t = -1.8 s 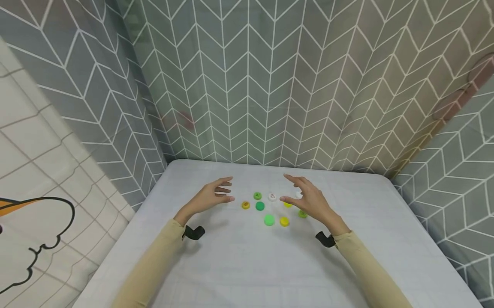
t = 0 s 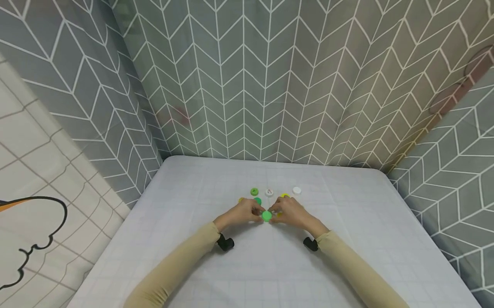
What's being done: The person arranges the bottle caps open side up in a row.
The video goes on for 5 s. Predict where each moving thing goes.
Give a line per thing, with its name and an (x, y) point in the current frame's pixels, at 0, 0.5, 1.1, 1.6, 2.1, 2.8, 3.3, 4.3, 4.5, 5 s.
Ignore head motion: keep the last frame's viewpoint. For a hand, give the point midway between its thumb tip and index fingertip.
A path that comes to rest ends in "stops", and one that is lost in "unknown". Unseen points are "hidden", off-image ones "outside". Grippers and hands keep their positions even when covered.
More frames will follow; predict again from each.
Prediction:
light green bottle cap: (267, 216) (266, 215) (265, 213) (264, 208) (263, 204) (261, 204) (257, 208) (233, 247) (233, 252) (235, 252)
left hand: (263, 219) (265, 221) (263, 217) (263, 210) (260, 209) (259, 206) (255, 211) (228, 255) (227, 258) (232, 258)
right hand: (268, 220) (266, 220) (265, 217) (263, 211) (263, 207) (260, 208) (256, 212) (235, 254) stops

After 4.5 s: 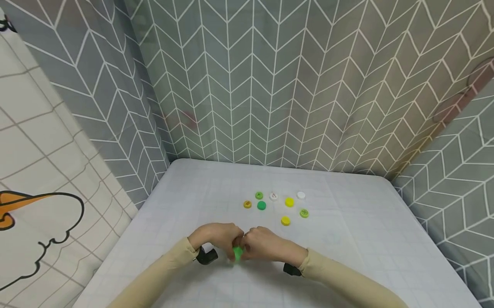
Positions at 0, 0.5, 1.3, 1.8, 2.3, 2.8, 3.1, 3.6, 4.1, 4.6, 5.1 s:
yellow bottle cap: (286, 221) (286, 221) (286, 221) (286, 221) (286, 221) (286, 221) (286, 221) (287, 220) (286, 219) (285, 214) (282, 203)
left hand: (233, 258) (237, 259) (259, 218) (266, 197) (281, 200) (285, 210) (283, 215) (284, 223) (283, 223) (281, 218) (279, 208)
right hand: (240, 258) (237, 256) (263, 216) (295, 192) (300, 195) (289, 206) (287, 213) (286, 222) (287, 223) (286, 217) (282, 205)

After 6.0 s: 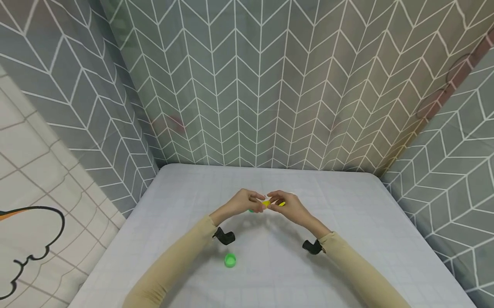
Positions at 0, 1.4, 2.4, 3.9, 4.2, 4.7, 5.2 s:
yellow bottle cap: (266, 204) (253, 244) (252, 258) stops
left hand: (265, 205) (249, 248) (250, 263) (235, 204) (233, 200) (234, 196) (234, 204)
right hand: (267, 203) (256, 248) (254, 262) (268, 198) (261, 193) (246, 193) (238, 206)

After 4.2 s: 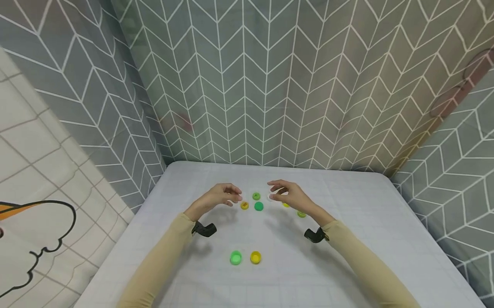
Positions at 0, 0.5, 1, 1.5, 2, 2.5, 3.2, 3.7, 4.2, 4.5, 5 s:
golden orange bottle cap: (245, 205) (245, 205) (245, 205) (245, 205) (245, 205) (247, 203) (252, 196) (258, 196) (260, 197) (265, 200) (272, 208)
left hand: (239, 198) (240, 194) (241, 202) (242, 207) (242, 210) (244, 206) (249, 199) (255, 198) (260, 198) (266, 203) (271, 212)
right hand: (267, 192) (252, 191) (244, 204) (245, 207) (245, 208) (246, 205) (251, 197) (257, 196) (262, 198) (266, 200) (272, 210)

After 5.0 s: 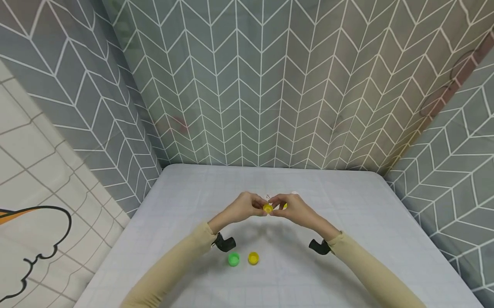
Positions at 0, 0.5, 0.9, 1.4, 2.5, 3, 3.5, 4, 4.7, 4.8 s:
golden orange bottle cap: (268, 208) (272, 232) (271, 248) (270, 254) stops
left hand: (267, 213) (269, 239) (268, 253) (268, 260) (266, 251) (262, 217) (254, 203) (249, 199) (250, 206) (251, 207)
right hand: (268, 210) (274, 236) (273, 251) (272, 259) (270, 249) (270, 215) (273, 198) (266, 196) (257, 205) (257, 206)

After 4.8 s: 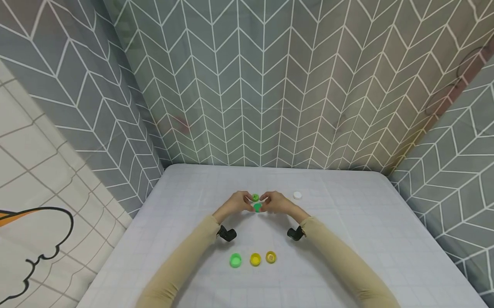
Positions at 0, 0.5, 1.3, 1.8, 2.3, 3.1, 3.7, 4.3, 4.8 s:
dark green bottle cap: (258, 207) (257, 206) (258, 202) (263, 196) (265, 196) (264, 201) (270, 203) (283, 219) (291, 241)
left hand: (253, 208) (256, 210) (258, 206) (260, 198) (262, 197) (262, 201) (270, 205) (284, 223) (289, 247)
right hand: (259, 207) (258, 210) (259, 205) (263, 197) (266, 196) (264, 201) (271, 206) (286, 223) (294, 245)

